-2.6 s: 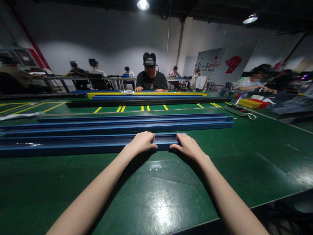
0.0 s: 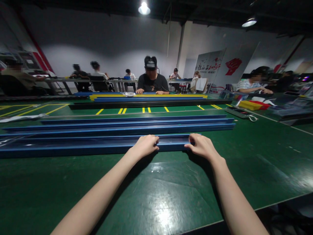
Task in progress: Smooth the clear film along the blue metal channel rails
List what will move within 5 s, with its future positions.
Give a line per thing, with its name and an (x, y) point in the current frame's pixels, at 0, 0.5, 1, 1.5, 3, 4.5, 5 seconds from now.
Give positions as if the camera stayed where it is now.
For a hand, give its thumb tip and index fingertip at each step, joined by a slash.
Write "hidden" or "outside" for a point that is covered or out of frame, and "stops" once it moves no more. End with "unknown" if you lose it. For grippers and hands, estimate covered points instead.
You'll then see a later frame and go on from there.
right hand: (186, 144)/(191, 144) (177, 146)/(184, 144) (172, 146)/(177, 144) (179, 146)/(183, 145) (179, 146)/(183, 144) (178, 146)/(179, 143) (172, 146)/(175, 144)

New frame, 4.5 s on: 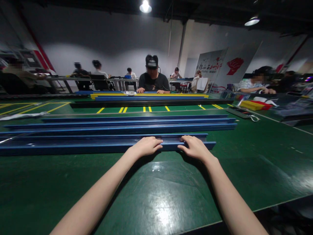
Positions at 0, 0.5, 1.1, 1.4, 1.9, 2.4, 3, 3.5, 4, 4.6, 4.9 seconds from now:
long blue metal channel with clear film: (89, 144) (90, 144) (92, 144) (98, 145) (99, 144) (99, 145) (100, 145) (104, 144) stops
left hand: (162, 147)/(164, 142) (160, 148)/(156, 146) (157, 148)/(154, 146) (157, 147)/(155, 145) (157, 147)/(156, 146) (158, 147)/(156, 146) (159, 147)/(158, 144) (160, 151)/(163, 143) stops
right hand: (179, 146)/(180, 143) (173, 146)/(176, 144) (177, 143)/(180, 145) (186, 142)/(189, 144) (182, 144)/(184, 144) (171, 144)/(174, 145) (173, 144)/(176, 144) (179, 144)/(182, 144) stops

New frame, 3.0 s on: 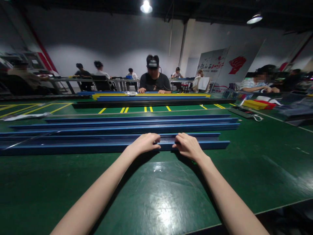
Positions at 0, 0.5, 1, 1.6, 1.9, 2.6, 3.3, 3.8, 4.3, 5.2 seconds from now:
long blue metal channel with clear film: (101, 145) (105, 144) (107, 144) (107, 144) (107, 144) (106, 144) (106, 144) (106, 144) (108, 144) (114, 145)
right hand: (174, 145)/(177, 144) (180, 144)/(183, 144) (182, 144)/(185, 144) (182, 144)/(185, 144) (181, 144)/(185, 144) (182, 145)/(184, 144) (176, 146)/(176, 143) (171, 144)/(176, 145) (176, 144)/(181, 146) (174, 146)/(179, 145)

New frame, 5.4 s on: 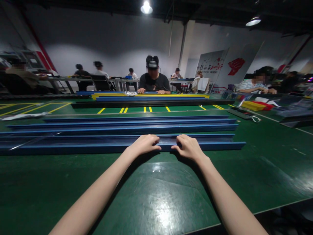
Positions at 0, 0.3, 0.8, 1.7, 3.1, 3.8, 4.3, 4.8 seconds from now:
long blue metal channel with clear film: (113, 145) (113, 144) (118, 143) (119, 144) (120, 143) (126, 143) (132, 143) (134, 144)
right hand: (172, 146)/(177, 144) (174, 145)/(179, 145) (181, 144)/(186, 144) (181, 144)/(186, 145) (170, 146)/(174, 144) (178, 143)/(184, 144) (184, 143)/(189, 143) (170, 145)/(175, 145)

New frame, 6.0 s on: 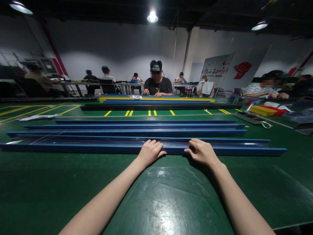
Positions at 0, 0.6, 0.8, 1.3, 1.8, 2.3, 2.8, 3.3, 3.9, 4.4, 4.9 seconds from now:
long blue metal channel with clear film: (143, 146) (143, 146) (143, 146) (143, 146) (144, 146) (146, 146) (153, 146) (153, 145) (161, 145) (165, 146) (164, 145)
right hand: (186, 149)/(191, 150) (186, 149)/(192, 150) (186, 148)/(191, 150) (186, 149)/(191, 150) (177, 149)/(181, 149) (181, 148)/(185, 150) (190, 147)/(193, 150) (174, 149)/(178, 149) (185, 148)/(189, 149) stops

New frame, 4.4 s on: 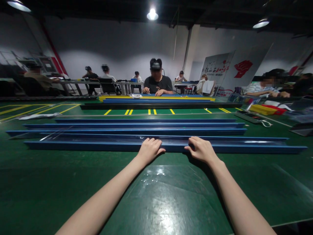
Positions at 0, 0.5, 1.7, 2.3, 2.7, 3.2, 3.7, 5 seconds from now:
long blue metal channel with clear film: (164, 144) (164, 144) (164, 144) (162, 144) (157, 144) (151, 143) (151, 144) (155, 145)
left hand: (165, 150)/(159, 147) (165, 150)/(159, 145) (166, 150)/(159, 146) (166, 150)/(160, 145) (158, 150)/(156, 146) (153, 150)/(151, 145) (148, 149)/(145, 146) (148, 152)/(145, 147)
right hand: (187, 146)/(191, 147) (186, 146)/(191, 147) (174, 147)/(178, 148) (173, 148)/(174, 145) (174, 148)/(176, 145) (172, 147)/(178, 149) (160, 147)/(166, 146) (165, 149)/(171, 151)

